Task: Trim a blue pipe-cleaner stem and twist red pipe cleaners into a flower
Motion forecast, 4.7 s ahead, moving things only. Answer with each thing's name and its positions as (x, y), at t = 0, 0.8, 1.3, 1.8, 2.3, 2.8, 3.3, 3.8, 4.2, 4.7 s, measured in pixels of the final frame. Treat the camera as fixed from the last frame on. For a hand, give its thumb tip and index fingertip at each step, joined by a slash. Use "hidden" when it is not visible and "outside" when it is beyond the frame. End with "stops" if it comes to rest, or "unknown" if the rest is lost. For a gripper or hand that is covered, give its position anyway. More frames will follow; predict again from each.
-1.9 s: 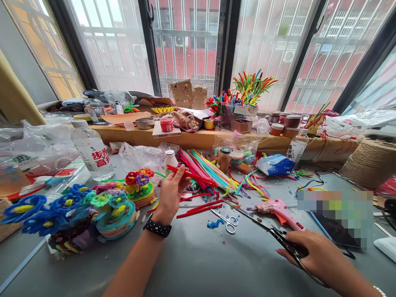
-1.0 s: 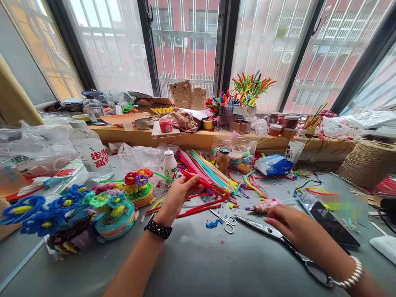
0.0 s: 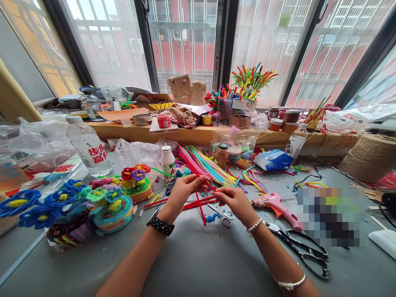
red pipe cleaner: (209, 186) (218, 183) (223, 186) (226, 182) (213, 188) (212, 190) (212, 190) (207, 185) (207, 185) (209, 187)
left hand: (205, 178)/(208, 180) (209, 184)/(209, 186) (213, 195)/(213, 193) (209, 189)/(207, 182) (212, 191)/(211, 179) (212, 191)/(211, 181) (212, 191)/(211, 180) (207, 182)/(203, 175) (206, 181)/(202, 175) (209, 186)/(206, 173)
right hand: (215, 192)/(214, 195) (235, 180)/(233, 179) (237, 179)/(238, 181) (227, 184)/(228, 184) (218, 194)/(217, 196) (216, 197)/(215, 201) (215, 199)/(214, 203) (211, 200)/(213, 190) (215, 197)/(214, 193) (215, 197)/(214, 192)

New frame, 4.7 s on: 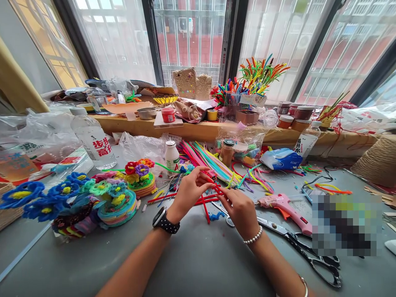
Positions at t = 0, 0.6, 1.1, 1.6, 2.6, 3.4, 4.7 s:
red pipe cleaner: (214, 185) (215, 186) (216, 187) (214, 185) (210, 186) (212, 191) (224, 189)
left hand: (214, 184)/(211, 170) (214, 182)/(210, 169) (215, 182)/(211, 169) (214, 181)/(208, 173) (208, 185)/(202, 175) (210, 191)/(210, 190) (226, 200)/(220, 202)
right hand: (220, 195)/(219, 189) (219, 195)/(218, 187) (219, 196)/(218, 186) (220, 195)/(219, 186) (219, 197)/(216, 189) (223, 198)/(217, 194) (230, 185)/(227, 185)

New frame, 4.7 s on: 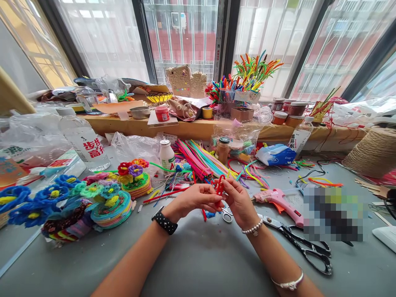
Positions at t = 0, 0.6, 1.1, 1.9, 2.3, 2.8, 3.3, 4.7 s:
red pipe cleaner: (219, 186) (221, 188) (221, 189) (224, 192) (224, 195) stops
left hand: (221, 197)/(216, 199) (224, 200)/(216, 201) (224, 203)/(219, 205) (228, 208)/(230, 216) (228, 210)/(226, 218) (229, 202)/(229, 210) (229, 203)/(227, 210) (227, 199)/(223, 205)

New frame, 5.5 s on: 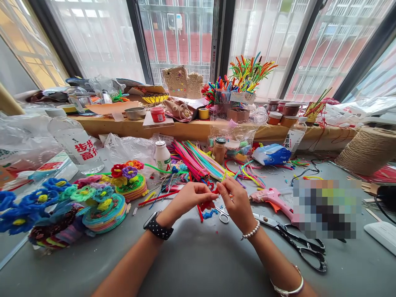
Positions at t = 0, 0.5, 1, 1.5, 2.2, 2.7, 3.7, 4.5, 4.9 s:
red pipe cleaner: (209, 200) (212, 198) (186, 177) (187, 177) (173, 166) (185, 174) (192, 177) (196, 181) (193, 179)
red pipe cleaner: (200, 214) (200, 214) (200, 214) (200, 214) (194, 185) (200, 183) (214, 180) (213, 183) (208, 183)
left hand: (217, 197)/(213, 203) (218, 200)/(214, 204) (191, 178)/(187, 182) (194, 178)/(189, 184) (180, 167)/(178, 172) (193, 172)/(191, 177) (209, 178)/(208, 177) (212, 184)/(212, 183) (207, 178)/(207, 182)
right hand: (219, 185)/(220, 195) (216, 187)/(217, 197) (213, 188)/(212, 194) (208, 196)/(205, 197) (207, 197)/(206, 199) (209, 196)/(206, 183) (227, 179)/(226, 180) (215, 187)/(214, 191) (211, 191)/(213, 183)

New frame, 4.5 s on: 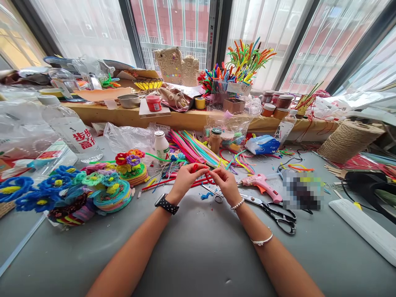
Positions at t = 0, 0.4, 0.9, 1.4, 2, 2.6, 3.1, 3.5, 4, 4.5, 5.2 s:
red pipe cleaner: (194, 168) (191, 166) (191, 165) (193, 165) (193, 166) (189, 164) (191, 166) (197, 174) (199, 174) (203, 173) (205, 176)
red pipe cleaner: (209, 169) (206, 169) (206, 170) (206, 171) (206, 171) (205, 170) (205, 171) (206, 174) (206, 175) (209, 179) (209, 180)
left hand: (208, 170)/(208, 170) (204, 166)/(204, 169) (202, 164)/(201, 169) (203, 164)/(203, 169) (206, 168)/(204, 168) (202, 165)/(202, 169) (194, 159)/(199, 163) (206, 174)/(207, 172) (203, 170)/(207, 168) (210, 176)/(212, 176) (208, 179)/(210, 179)

